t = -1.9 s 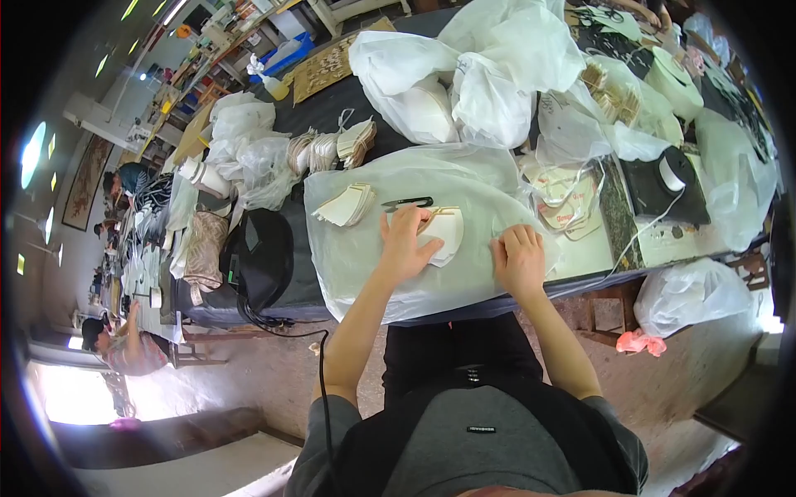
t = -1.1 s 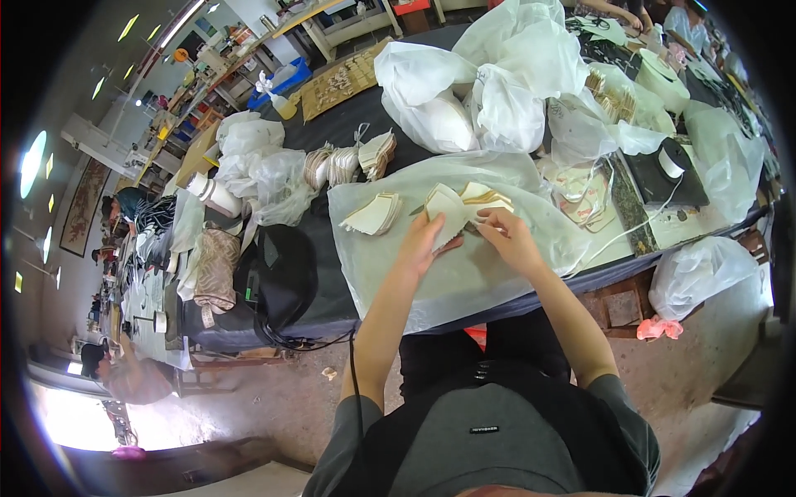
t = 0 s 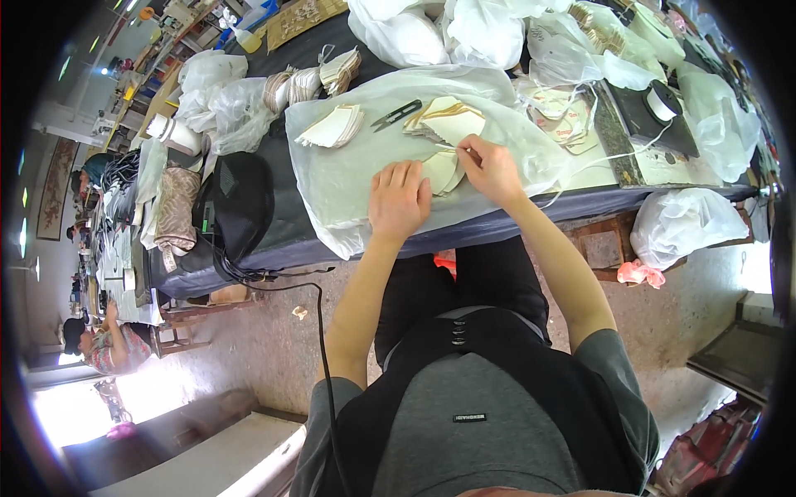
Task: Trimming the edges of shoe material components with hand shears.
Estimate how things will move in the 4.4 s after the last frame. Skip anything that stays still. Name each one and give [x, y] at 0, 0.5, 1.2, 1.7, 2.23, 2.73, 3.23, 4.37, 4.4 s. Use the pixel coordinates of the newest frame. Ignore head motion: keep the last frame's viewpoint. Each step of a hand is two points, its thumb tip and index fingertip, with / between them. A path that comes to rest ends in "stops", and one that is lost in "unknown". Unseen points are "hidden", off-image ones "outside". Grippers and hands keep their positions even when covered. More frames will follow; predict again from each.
thin white tape strip: [566, 180] [570, 163] [561, 156] [572, 162] [537, 186] [548, 186] [578, 179] [589, 176] [588, 176]
cream shoe piece with tan edge: hidden hidden hidden [450, 176] [440, 190] [436, 186] [445, 185] stops
left hand: [426, 182]/[420, 162] [427, 181]/[420, 162] [448, 204]/[427, 170] [452, 209]/[440, 181] [444, 214]/[436, 192] [434, 209]/[422, 191] [432, 205]/[418, 183] [439, 204]/[426, 181] [438, 204]/[426, 181]
right hand: [461, 152]/[462, 150] [461, 148]/[464, 148] [443, 147]/[446, 151] [483, 134]/[484, 142] [420, 178]/[427, 181] [424, 176]/[432, 182] [442, 166]/[449, 172] [457, 169]/[465, 171] [458, 169]/[465, 172]

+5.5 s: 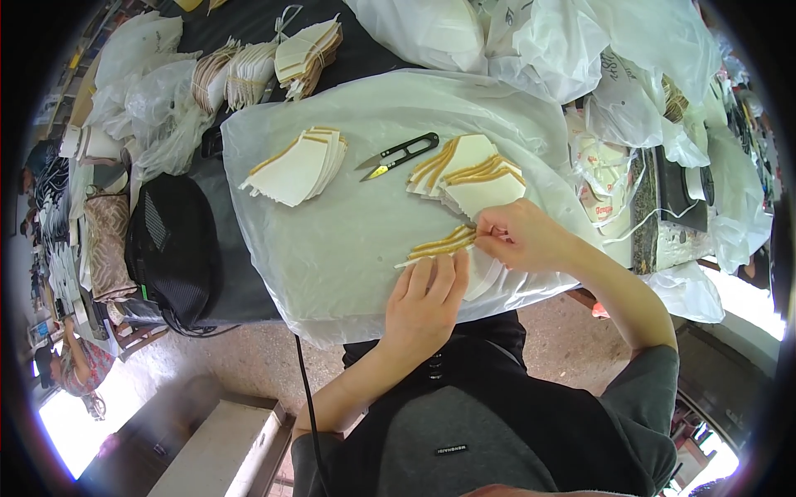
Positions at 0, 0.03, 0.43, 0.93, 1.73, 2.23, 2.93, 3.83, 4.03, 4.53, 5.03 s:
black thread snips: [399, 155] [399, 155] [399, 155] [394, 159] [539, 219] [490, 251] [563, 214] [440, 243] [433, 252] [459, 229] [468, 230]
thin white tape strip: [603, 242] [603, 242] [597, 235] [528, 232] [609, 230] [563, 232] [539, 210] [579, 237] [576, 238] [599, 232] [590, 229]
cream shoe piece with tan edge: [470, 268] [470, 269] [471, 269] [472, 266] [465, 264] [453, 269] [354, 251] stops
left hand: [450, 287]/[458, 253] [450, 286]/[459, 252] [454, 284]/[462, 250] [454, 278]/[442, 246] [452, 273]/[447, 253] [456, 270]/[445, 250] [365, 254]/[345, 228] [449, 307]/[450, 285] [445, 308]/[443, 289] [444, 297]/[433, 278] [458, 292]/[441, 260]
right hand: [479, 240]/[490, 240] [479, 240]/[490, 239] [475, 240]/[485, 235] [432, 165]/[426, 150] [529, 237]/[524, 247] [482, 256]/[498, 248] [521, 214]/[541, 188] [441, 261]/[451, 263] [436, 263]/[446, 263] [459, 248]/[470, 250] [469, 247]/[484, 248]

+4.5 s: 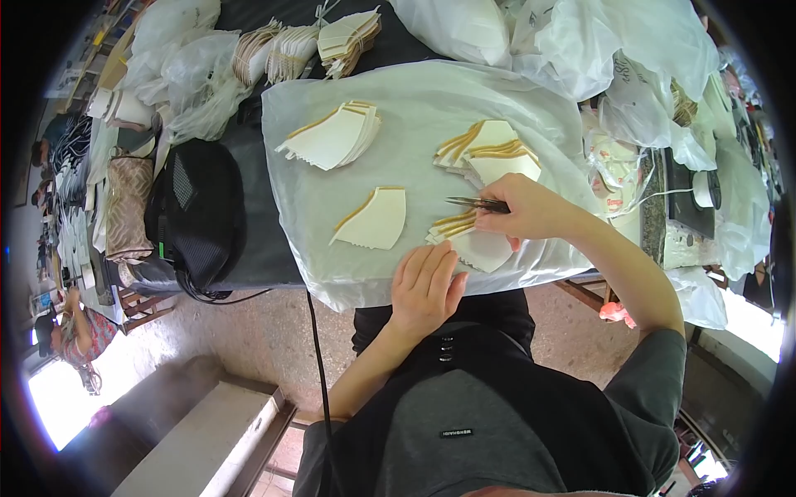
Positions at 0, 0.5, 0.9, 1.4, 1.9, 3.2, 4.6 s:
black thread snips: [480, 204] [487, 207] [505, 197] [502, 201] [486, 199] [517, 217] [540, 249]
thin white tape strip: [609, 216] [601, 215] [626, 211] [613, 213] [602, 211] [580, 214] [619, 227]
cream shoe piece with tan edge: [478, 247] [482, 249] [487, 242] [491, 241] [487, 243] [485, 240] [351, 178]
left hand: [462, 272]/[453, 251] [475, 267]/[461, 234] [487, 263]/[481, 230] [488, 259]/[491, 225] [488, 259]/[493, 223] [490, 259]/[476, 226] [354, 226]/[340, 202]
right hand: [479, 223]/[489, 228] [488, 225]/[501, 227] [505, 216]/[515, 218] [503, 210]/[507, 208] [498, 209]/[500, 195] [512, 224]/[528, 219] [515, 256]/[531, 252]

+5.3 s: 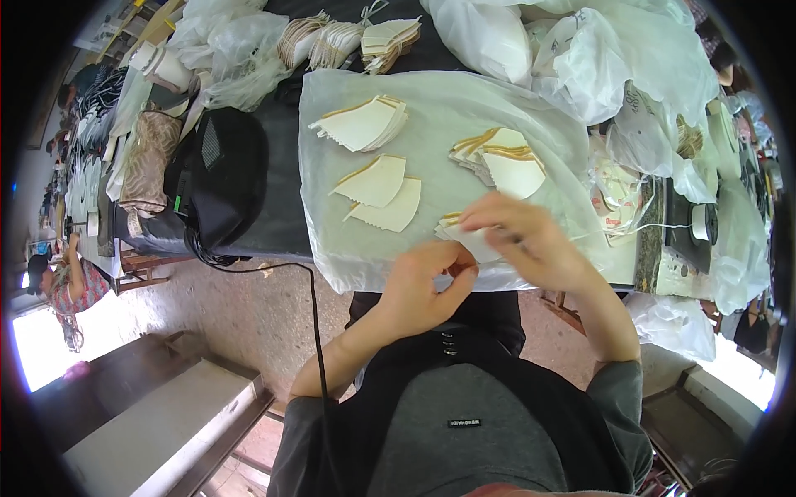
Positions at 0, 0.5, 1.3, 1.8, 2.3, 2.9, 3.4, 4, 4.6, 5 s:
black thread snips: [510, 236] [478, 212] [479, 202] [484, 209] [481, 229] [489, 228] [485, 235] [502, 229] [498, 222] [527, 262]
thin white tape strip: [597, 234] [605, 250] [612, 229] [593, 229] [575, 254] [584, 246] [578, 246] [597, 238] [587, 236] [557, 237]
cream shoe piece with tan edge: [476, 242] [478, 246] [482, 243] [482, 246] [470, 260] [473, 262] [476, 265] [482, 262] stops
left hand: [465, 268]/[462, 268] [452, 263]/[453, 247] [451, 265]/[451, 242] [458, 257]/[459, 227] [450, 269]/[452, 245] [449, 266]/[455, 239] [464, 272]/[474, 245] [467, 274]/[486, 246] [468, 273]/[493, 243] [466, 270]/[481, 243]
right hand: [489, 230]/[477, 226] [468, 229]/[476, 229] [479, 222]/[487, 220] [480, 223]/[492, 220] [479, 242]/[491, 250] [489, 241]/[500, 248] [488, 245]/[500, 244] [503, 244]/[515, 246] [504, 232]/[511, 228] [521, 266]/[531, 262]

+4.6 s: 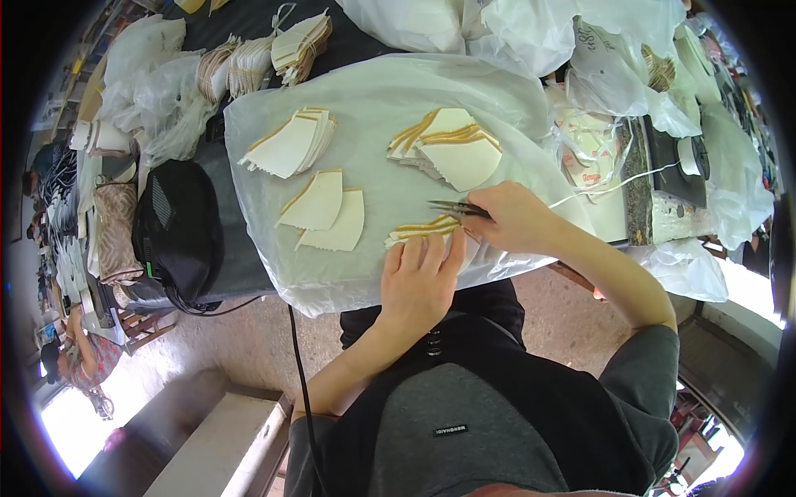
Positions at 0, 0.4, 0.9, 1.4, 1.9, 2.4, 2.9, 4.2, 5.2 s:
black thread snips: [461, 207] [501, 246] [486, 243] [484, 225] [509, 183] [487, 332] [495, 200] [461, 202] [428, 202]
thin white tape strip: [566, 199] [531, 209] [530, 210] [618, 193] [618, 193] [666, 281] [622, 255] [607, 229] [605, 231]
cream shoe piece with tan edge: [448, 252] [451, 251] [450, 250] [451, 251] [295, 185] [306, 217] stops
left hand: [441, 268]/[460, 232] [438, 266]/[446, 235] [439, 266]/[446, 237] [445, 268]/[447, 241] [290, 213]/[295, 201] [365, 295]/[348, 251] [440, 258]/[435, 237] [438, 262]/[437, 245] [433, 250]/[425, 231]
right hand: [470, 217]/[478, 210] [494, 252]/[506, 244] [483, 249]/[496, 242] [477, 236]/[494, 228] [507, 188]/[510, 175] [491, 308]/[498, 308] [480, 222]/[477, 225] [452, 217]/[458, 224] [426, 216]/[446, 224]

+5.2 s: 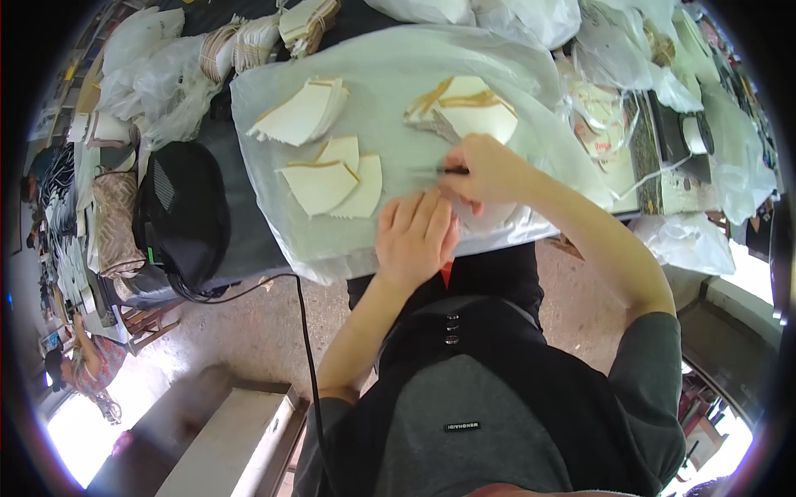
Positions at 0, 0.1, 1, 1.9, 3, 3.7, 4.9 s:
black thread snips: [445, 170] [440, 150] [429, 143] [460, 172] [488, 183] [500, 178] [531, 213]
thin white tape strip: [622, 195] [625, 201] [631, 207] [607, 190] [621, 188] [618, 191] [588, 192]
left hand: [453, 218]/[444, 198] [452, 212]/[445, 194] [442, 203]/[441, 188] [448, 218]/[446, 202] [449, 220]/[454, 191] [468, 227]/[478, 197] [465, 226]/[481, 191]
right hand: [443, 184]/[463, 192] [438, 168]/[461, 184] [432, 159]/[448, 170] [458, 187]/[480, 197] [487, 192]/[501, 200] [504, 193]/[514, 201] [528, 220]/[539, 211]

